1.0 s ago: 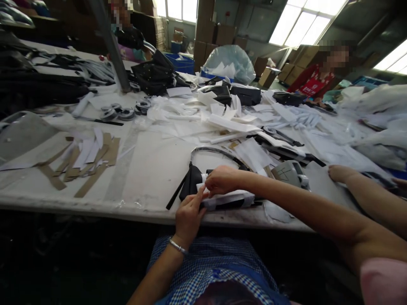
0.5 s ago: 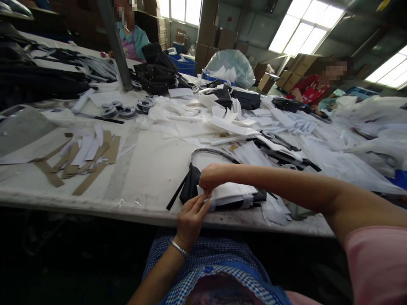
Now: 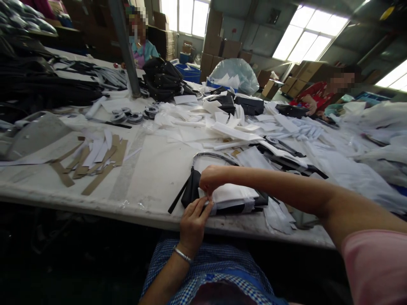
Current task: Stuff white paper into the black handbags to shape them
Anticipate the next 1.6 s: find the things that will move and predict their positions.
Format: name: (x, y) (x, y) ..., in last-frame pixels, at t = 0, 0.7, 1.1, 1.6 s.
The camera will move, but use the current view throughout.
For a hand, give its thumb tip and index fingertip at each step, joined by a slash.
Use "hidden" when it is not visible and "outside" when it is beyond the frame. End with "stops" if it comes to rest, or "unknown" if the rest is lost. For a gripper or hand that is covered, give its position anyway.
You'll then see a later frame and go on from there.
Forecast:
right hand: (209, 199)/(207, 192) (203, 172)/(205, 171) (203, 186)/(203, 181) (200, 177)/(202, 178)

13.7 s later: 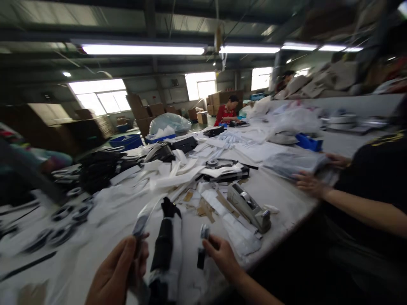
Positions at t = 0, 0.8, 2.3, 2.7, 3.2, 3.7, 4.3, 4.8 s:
black handbag with white wrapping: (165, 250) (156, 285) (154, 272) (151, 281) (149, 286) (142, 293) (137, 302) (139, 298)
coiled strap in white wrap: (204, 235) (146, 224) (147, 225) (144, 228) (147, 226) (148, 223) (144, 228) (148, 224)
brown cardboard strip: hidden hidden (203, 202) (168, 231) (164, 236) (162, 242) (152, 235) (143, 241)
left hand: (136, 243)/(143, 241) (143, 236)/(144, 222) (139, 238)/(143, 224) (137, 234)/(143, 224) (144, 238)/(148, 224) (143, 241)/(146, 225) (138, 239)/(134, 219) (146, 239)/(144, 235)
right hand: (203, 241)/(201, 246) (147, 233)/(139, 238) (207, 206)/(207, 207) (182, 230)/(180, 234) (151, 234)/(145, 236) (143, 231)/(148, 241) (159, 212)/(148, 232) (147, 238)/(143, 229)

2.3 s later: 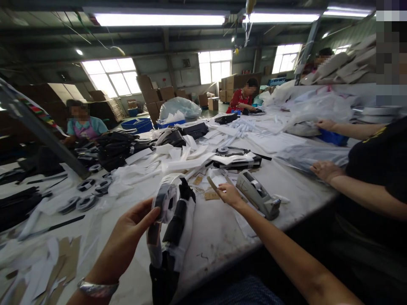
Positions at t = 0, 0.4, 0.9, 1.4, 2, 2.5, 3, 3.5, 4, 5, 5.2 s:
black handbag with white wrapping: (174, 237) (172, 243) (171, 246) (166, 251) (162, 256) (164, 254) (165, 260) (165, 261) (182, 249) (178, 259) (178, 252)
coiled strap in white wrap: (167, 198) (165, 200) (168, 199) (168, 196) (165, 200) (169, 197) (169, 202) (162, 212) (164, 212) (158, 220) (162, 217)
brown cardboard strip: (214, 186) (185, 206) (183, 209) (181, 213) (173, 207) (165, 211) (159, 209) (156, 219) hidden hidden hidden
left hand: (161, 207)/(163, 197) (160, 204)/(163, 197) (167, 208)/(168, 197) (166, 210)/(166, 198) (162, 208)/(155, 192) (168, 209)/(164, 206) (164, 216)/(165, 213) (153, 222)/(158, 217) (154, 244)/(154, 214) (159, 229)/(143, 216) (161, 230)/(145, 215)
right hand: (218, 190)/(217, 191) (198, 207)/(195, 210) (173, 206)/(166, 207) (165, 202)/(168, 211) (179, 188)/(169, 204) (169, 208)/(164, 201) (168, 205)/(168, 204) (161, 220)/(162, 218) (162, 226)/(162, 222) (263, 190)/(264, 191) (268, 190)/(267, 197)

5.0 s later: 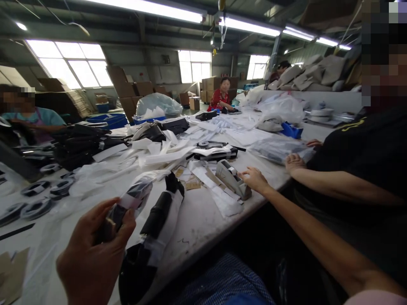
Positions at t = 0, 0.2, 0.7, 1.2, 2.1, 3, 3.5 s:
black handbag with white wrapping: (153, 237) (154, 231) (157, 232) (155, 236) (140, 245) (145, 252) (152, 246)
coiled strap in white wrap: (130, 202) (134, 198) (135, 198) (136, 197) (138, 205) (139, 205) (147, 203)
left hand: (131, 210)/(111, 199) (133, 210)/(114, 198) (132, 211)/(111, 198) (136, 210)/(114, 197) (138, 218)/(122, 202) (136, 219)/(125, 206) (144, 219)/(130, 206)
right hand: (237, 174)/(239, 175) (241, 173)/(241, 180) (255, 187)/(255, 190) (258, 192)/(258, 195) (137, 207)/(147, 219) (139, 214)/(136, 209) (139, 208)/(137, 206)

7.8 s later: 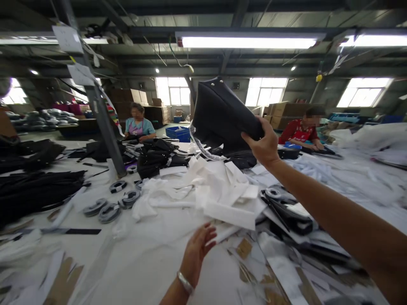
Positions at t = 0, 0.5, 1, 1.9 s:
black handbag with gold studs: (223, 117) outside hidden outside
left hand: (204, 230)/(210, 226) outside unknown

